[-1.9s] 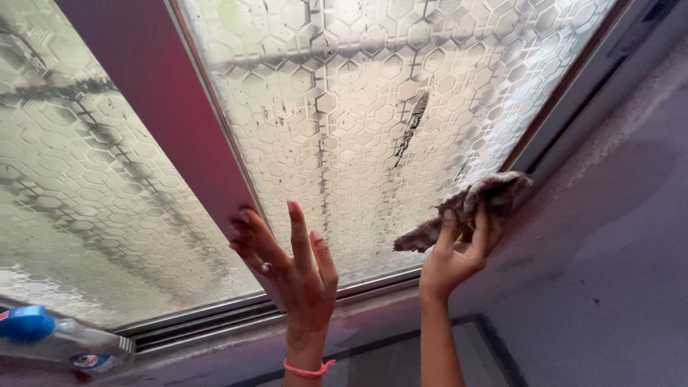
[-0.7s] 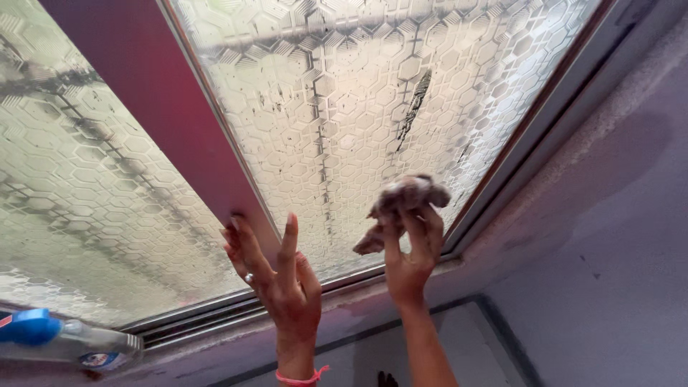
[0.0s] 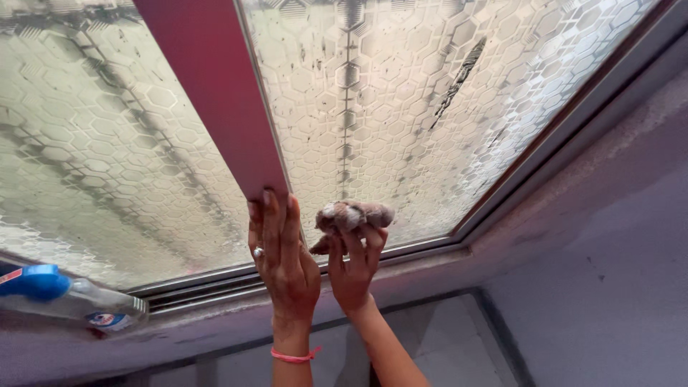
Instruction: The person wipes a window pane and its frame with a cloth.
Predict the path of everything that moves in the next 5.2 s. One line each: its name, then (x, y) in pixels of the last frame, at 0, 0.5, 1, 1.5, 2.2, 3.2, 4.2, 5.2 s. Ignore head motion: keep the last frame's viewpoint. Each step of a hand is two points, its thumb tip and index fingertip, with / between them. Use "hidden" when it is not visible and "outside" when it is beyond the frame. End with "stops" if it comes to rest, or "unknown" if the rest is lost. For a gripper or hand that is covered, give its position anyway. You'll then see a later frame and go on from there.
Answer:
grey-brown striped cloth: (350, 218) (390, 204) (473, 205) (471, 202) (336, 236) (383, 232) (447, 230) (315, 230)
left hand: (295, 232)/(289, 199) (298, 236)/(291, 204) (315, 221)/(297, 197) (309, 231)/(300, 203) (299, 234)/(295, 204) (316, 245)/(299, 220) (330, 254)/(299, 240) (278, 248)/(248, 227)
right hand: (335, 233)/(341, 220) (378, 218)/(382, 201) (453, 207)/(478, 199) (453, 207)/(472, 199) (320, 248)/(326, 241) (382, 245)/(387, 229) (433, 234)/(455, 225) (316, 247)/(315, 235)

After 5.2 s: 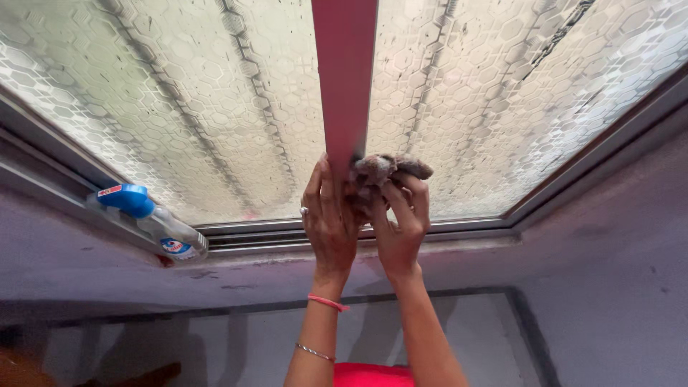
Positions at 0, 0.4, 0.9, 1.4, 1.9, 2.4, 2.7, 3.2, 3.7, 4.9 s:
grey-brown striped cloth: (382, 176) (384, 178) (411, 192) (525, 186) (522, 187) (443, 190) (402, 184) (343, 160) (348, 183) (480, 195)
left hand: (344, 190)/(323, 163) (351, 178)/(320, 149) (386, 190)/(354, 172) (452, 193)/(436, 169) (440, 196)/(427, 166) (376, 195)/(347, 170) (341, 190)/(326, 160) (309, 185)/(306, 159) (301, 190)/(305, 164) (398, 192)/(339, 174)
right hand: (380, 194)/(382, 181) (381, 190)/(380, 187) (409, 209)/(412, 202) (515, 197)/(518, 186) (510, 190)/(521, 187) (437, 195)/(446, 184) (398, 196)/(402, 183) (347, 181)/(341, 165) (347, 195)/(347, 184) (474, 201)/(476, 190)

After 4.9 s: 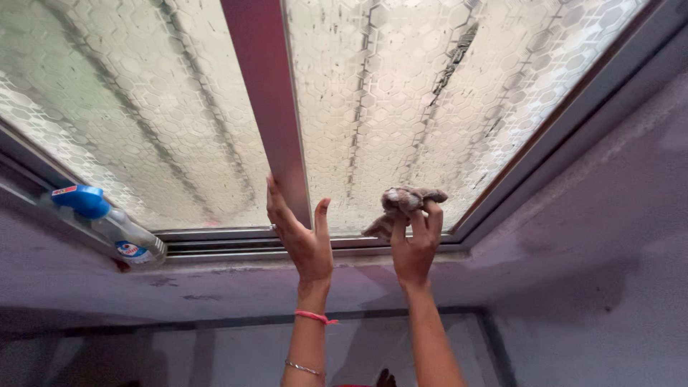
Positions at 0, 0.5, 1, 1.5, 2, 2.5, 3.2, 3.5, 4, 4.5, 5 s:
grey-brown striped cloth: (406, 205) (450, 207) (373, 208) (317, 204) (318, 196) (364, 213) (462, 219) (448, 213) (350, 190) (316, 170) (337, 170)
left hand: (327, 199)/(270, 180) (319, 199)/(277, 188) (307, 203)/(282, 187) (289, 204)/(275, 186) (284, 192)/(268, 178) (315, 204)/(285, 191) (350, 214)/(318, 200) (335, 211)/(301, 196) (296, 192)/(267, 168) (276, 182)/(263, 158) (291, 183)/(256, 158)
right hand: (401, 211)/(402, 201) (446, 207)/(457, 198) (367, 216)/(375, 202) (314, 214)/(311, 198) (311, 207)/(311, 194) (355, 220)/(357, 208) (459, 219)/(468, 216) (444, 215)/(455, 209) (343, 201)/(353, 180) (313, 191)/(309, 164) (325, 188)/(331, 159)

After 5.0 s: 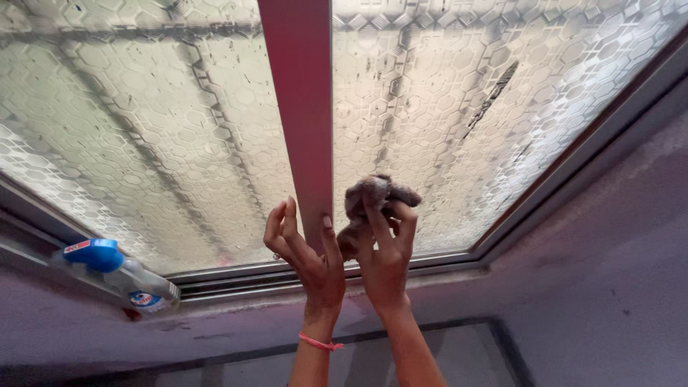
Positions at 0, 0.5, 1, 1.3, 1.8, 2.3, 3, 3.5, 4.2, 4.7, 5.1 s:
grey-brown striped cloth: (372, 203) (505, 212) (506, 221) (478, 217) (364, 213) (363, 209) (490, 222) (452, 248) (350, 246) (383, 218) (455, 200)
left hand: (325, 221)/(289, 199) (387, 223)/(349, 206) (396, 228)/(355, 213) (363, 231)/(318, 219) (334, 226)/(297, 203) (323, 223)/(297, 198) (334, 224)/(298, 208) (343, 233)/(305, 219) (316, 239)/(305, 216) (336, 236)/(297, 211) (356, 224)/(309, 206)
right hand: (359, 222)/(367, 194) (497, 217)/(517, 198) (496, 227)/(517, 210) (468, 224)/(482, 206) (355, 232)/(354, 211) (357, 227)/(353, 208) (485, 225)/(498, 211) (443, 249)/(461, 241) (348, 262)/(346, 243) (379, 232)/(380, 212) (449, 214)/(455, 195)

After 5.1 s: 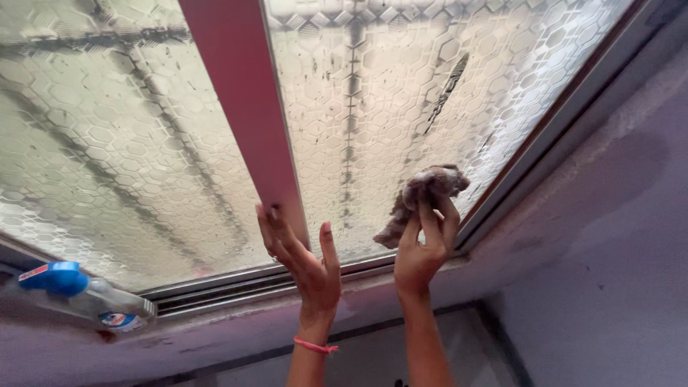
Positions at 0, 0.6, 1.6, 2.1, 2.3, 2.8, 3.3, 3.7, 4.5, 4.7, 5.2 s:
grey-brown striped cloth: (424, 193) (461, 227) (316, 233) (285, 215) (268, 190) (244, 133) (273, 221) (283, 245) (273, 220) (276, 219) (290, 240)
left hand: (326, 225)/(273, 211) (335, 218)/(274, 212) (271, 248)/(246, 225) (259, 239)/(249, 219) (260, 243)/(249, 223) (244, 244)/(244, 234) (240, 266)/(242, 242) (262, 284)/(252, 257) (252, 241)/(243, 220) (253, 239)/(246, 221) (269, 261)/(264, 245)
right hand: (419, 208)/(422, 189) (452, 232)/(467, 220) (311, 259)/(309, 234) (279, 228)/(276, 208) (264, 209)/(257, 185) (247, 161)/(237, 134) (269, 236)/(273, 217) (277, 258)/(306, 226) (280, 236)/(278, 219) (280, 235)/(282, 219) (292, 251)/(292, 246)

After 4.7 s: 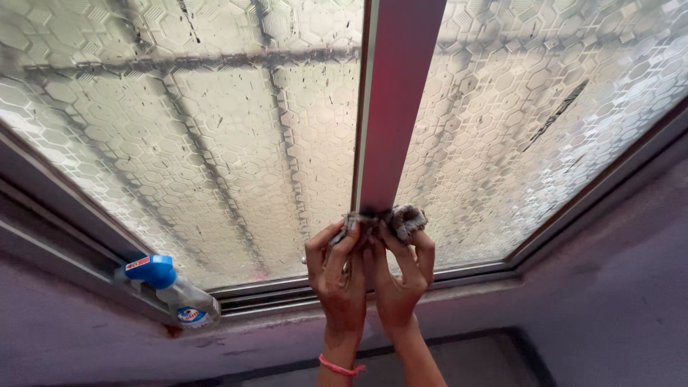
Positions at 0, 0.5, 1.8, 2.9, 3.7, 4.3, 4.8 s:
grey-brown striped cloth: (378, 226) (374, 248) (373, 250) (379, 273) (534, 219) (543, 238) (513, 260)
left hand: (356, 244)/(356, 226) (353, 267)/(352, 251) (356, 261)/(352, 257) (362, 289)/(356, 280) (518, 238)/(514, 216) (536, 249)/(535, 234) (502, 275)/(498, 260)
right hand: (377, 241)/(385, 226) (373, 259)/(377, 254) (372, 257)/(377, 254) (387, 280)/(383, 272) (536, 230)/(558, 212) (536, 248)/(557, 237) (507, 268)/(527, 261)

